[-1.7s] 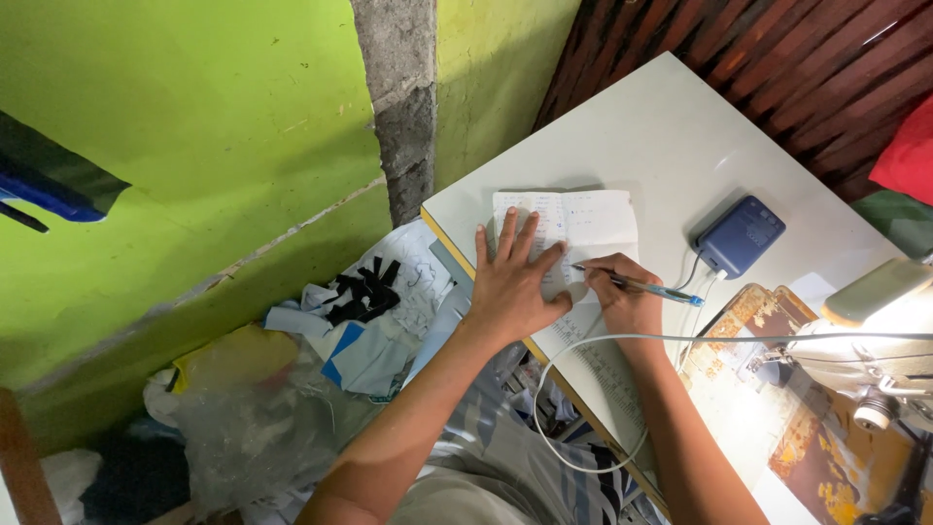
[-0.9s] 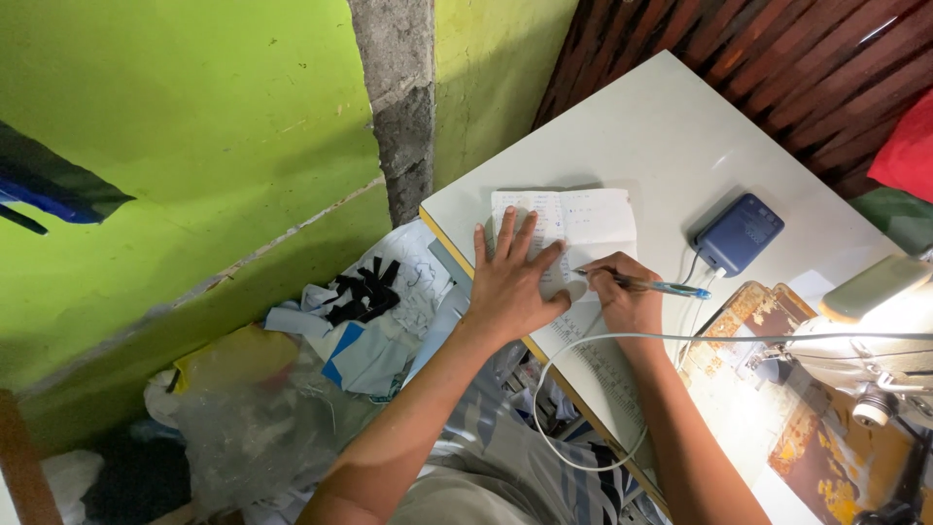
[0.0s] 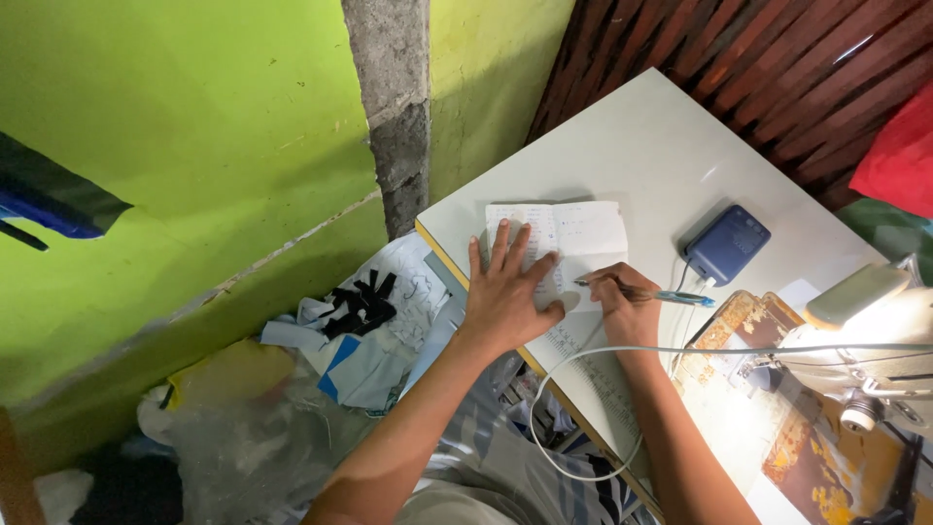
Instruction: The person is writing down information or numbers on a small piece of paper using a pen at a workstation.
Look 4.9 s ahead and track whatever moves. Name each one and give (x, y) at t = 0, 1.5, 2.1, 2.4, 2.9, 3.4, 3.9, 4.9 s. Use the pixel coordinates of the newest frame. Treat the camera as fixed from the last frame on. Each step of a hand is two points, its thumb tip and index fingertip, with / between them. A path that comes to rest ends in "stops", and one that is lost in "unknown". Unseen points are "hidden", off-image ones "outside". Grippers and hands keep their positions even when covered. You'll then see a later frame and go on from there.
right hand: (599, 277)/(589, 278) (598, 280)/(585, 279) (600, 277)/(588, 278) (600, 279)/(587, 279) (601, 278)/(589, 280) (607, 276)/(597, 287) (609, 275)/(599, 283) (617, 274)/(607, 282)

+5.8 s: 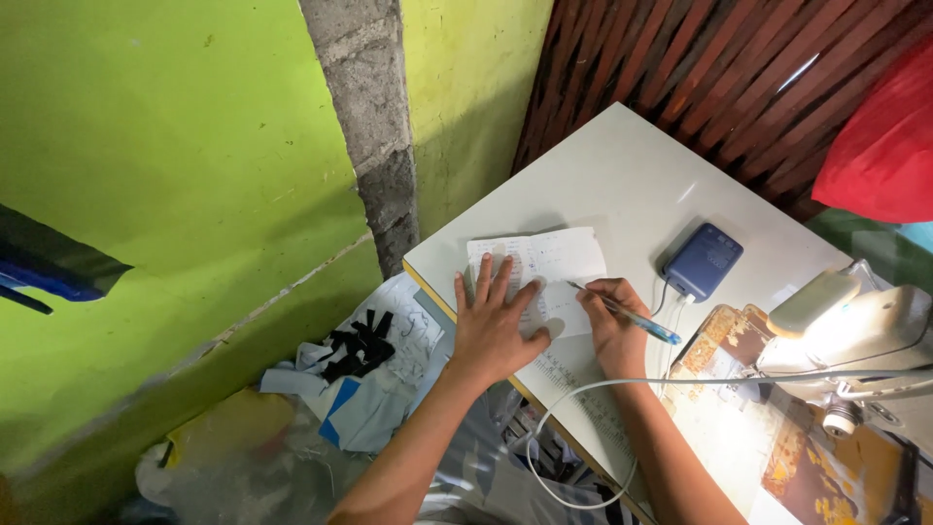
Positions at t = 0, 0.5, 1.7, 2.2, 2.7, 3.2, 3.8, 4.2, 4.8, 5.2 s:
left hand: (544, 334)/(537, 286) (544, 334)/(537, 286) (547, 331)/(536, 276) (539, 314)/(529, 267) (519, 246)/(545, 228) (480, 222)/(506, 199) (501, 245)/(530, 228) (504, 251)/(533, 239) (511, 257)/(535, 256) (511, 256)/(535, 255)
right hand: (585, 293)/(587, 290) (592, 292)/(581, 275) (625, 272)/(627, 262) stops

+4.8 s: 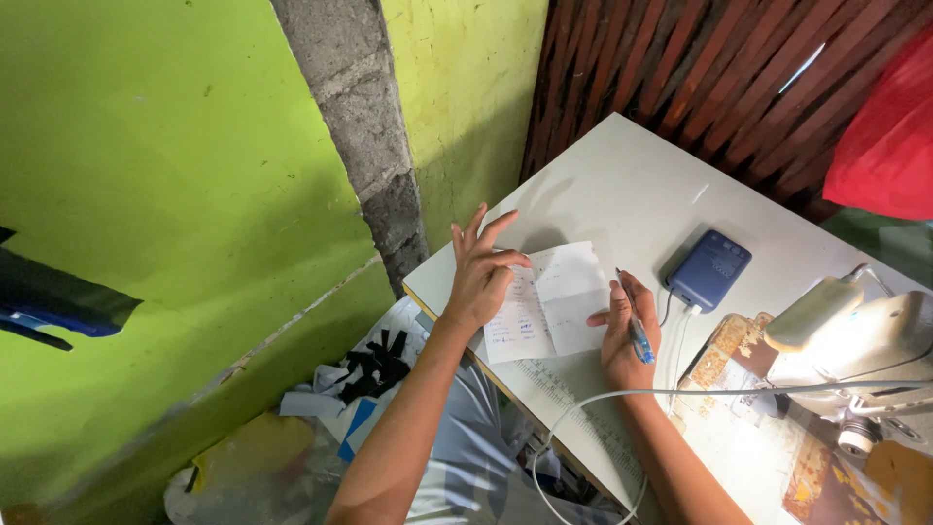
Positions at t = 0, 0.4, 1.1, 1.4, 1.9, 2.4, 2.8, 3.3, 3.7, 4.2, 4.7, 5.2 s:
left hand: (505, 275)/(530, 272) (505, 274)/(529, 271) (505, 274)/(529, 272) (505, 275)/(529, 274) (512, 278)/(536, 284) (512, 277)/(537, 286) (512, 276)/(534, 286) (511, 275)/(531, 288) (510, 274)/(529, 287) (501, 267)/(525, 272) (463, 241)/(486, 229) (479, 245)/(504, 237)
right hand: (623, 284)/(625, 275) (622, 283)/(625, 274) (621, 282)/(623, 274) (622, 282)/(623, 273) (621, 283)/(623, 274) (620, 283)/(623, 274) (607, 287)/(620, 275) (590, 312)/(613, 276) (604, 321)/(614, 277) (604, 318)/(619, 278) (613, 298)/(621, 279) (612, 295)/(623, 278)

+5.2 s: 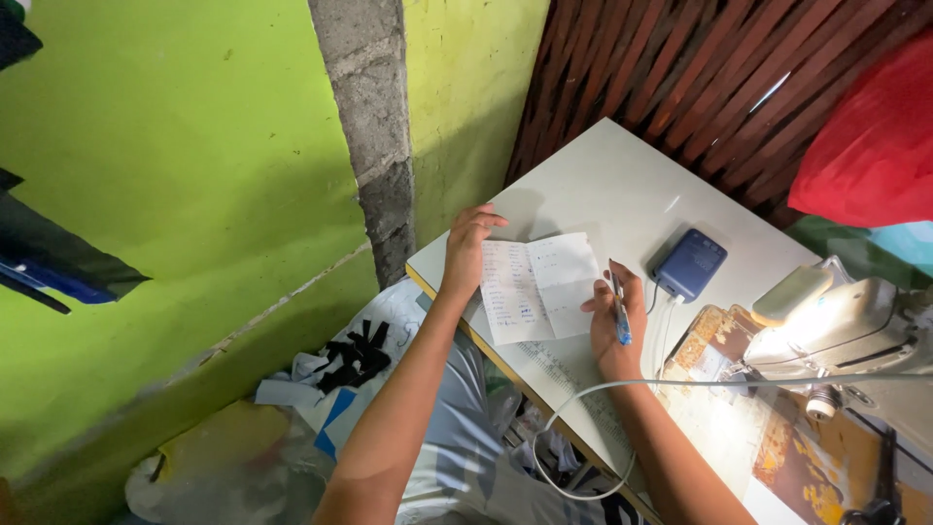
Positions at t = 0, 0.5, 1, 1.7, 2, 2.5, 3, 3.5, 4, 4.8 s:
blue ballpoint pen: (618, 302) (618, 302) (618, 303) (619, 304) (608, 303) (608, 304) (599, 304) (624, 302) stops
left hand: (485, 229)/(508, 223) (503, 246)/(537, 233) (516, 258)/(544, 260) (520, 267)/(546, 277) (521, 267)/(546, 279) (504, 252)/(523, 248) (506, 339)/(501, 300) (502, 341)/(494, 289) stops
right hand: (606, 282)/(616, 267) (605, 280)/(613, 267) (604, 279)/(612, 268) (607, 280)/(610, 267) (580, 289)/(597, 272) (590, 308)/(601, 272) (571, 308)/(597, 271) (612, 287)/(618, 267) (614, 279)/(620, 268) (613, 279)/(615, 272)

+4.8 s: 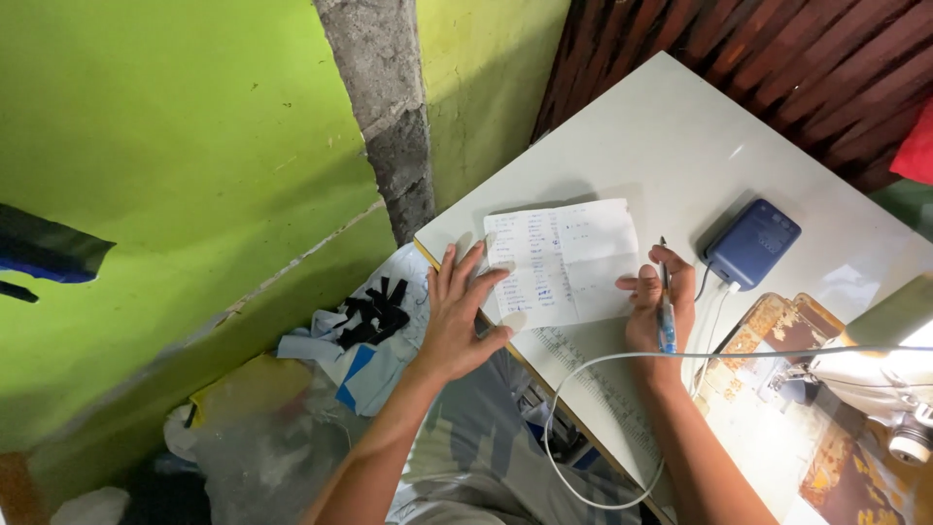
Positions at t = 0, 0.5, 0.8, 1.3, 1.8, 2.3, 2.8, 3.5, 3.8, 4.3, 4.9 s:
blue ballpoint pen: (666, 296) (660, 300) (641, 304) (609, 322) (605, 326) (605, 328) (602, 328) (603, 328) (602, 328) (602, 328) (617, 319)
creased white paper with handwriting: (563, 264) (558, 271) (533, 291) (490, 330) (484, 331) (485, 330) (483, 330) (485, 331) (486, 331) (484, 330) (504, 313)
left hand: (512, 332)/(511, 276) (496, 330)/(484, 281) (464, 335)/(475, 337) (442, 332)/(458, 326) (425, 327)/(441, 319) (426, 327)/(444, 317) (423, 327)/(444, 316) (419, 323)/(445, 310) (416, 323)/(444, 307) (409, 322)/(443, 305) (423, 329)/(413, 298)
right hand: (655, 266)/(657, 255) (646, 271)/(646, 256) (626, 285)/(611, 264) (578, 293)/(559, 282) (572, 296)/(553, 289) (571, 297)/(553, 289) (570, 297)/(552, 288) (570, 298)/(551, 291) (570, 300)/(552, 292) (570, 300)/(552, 292) (586, 289)/(571, 281)

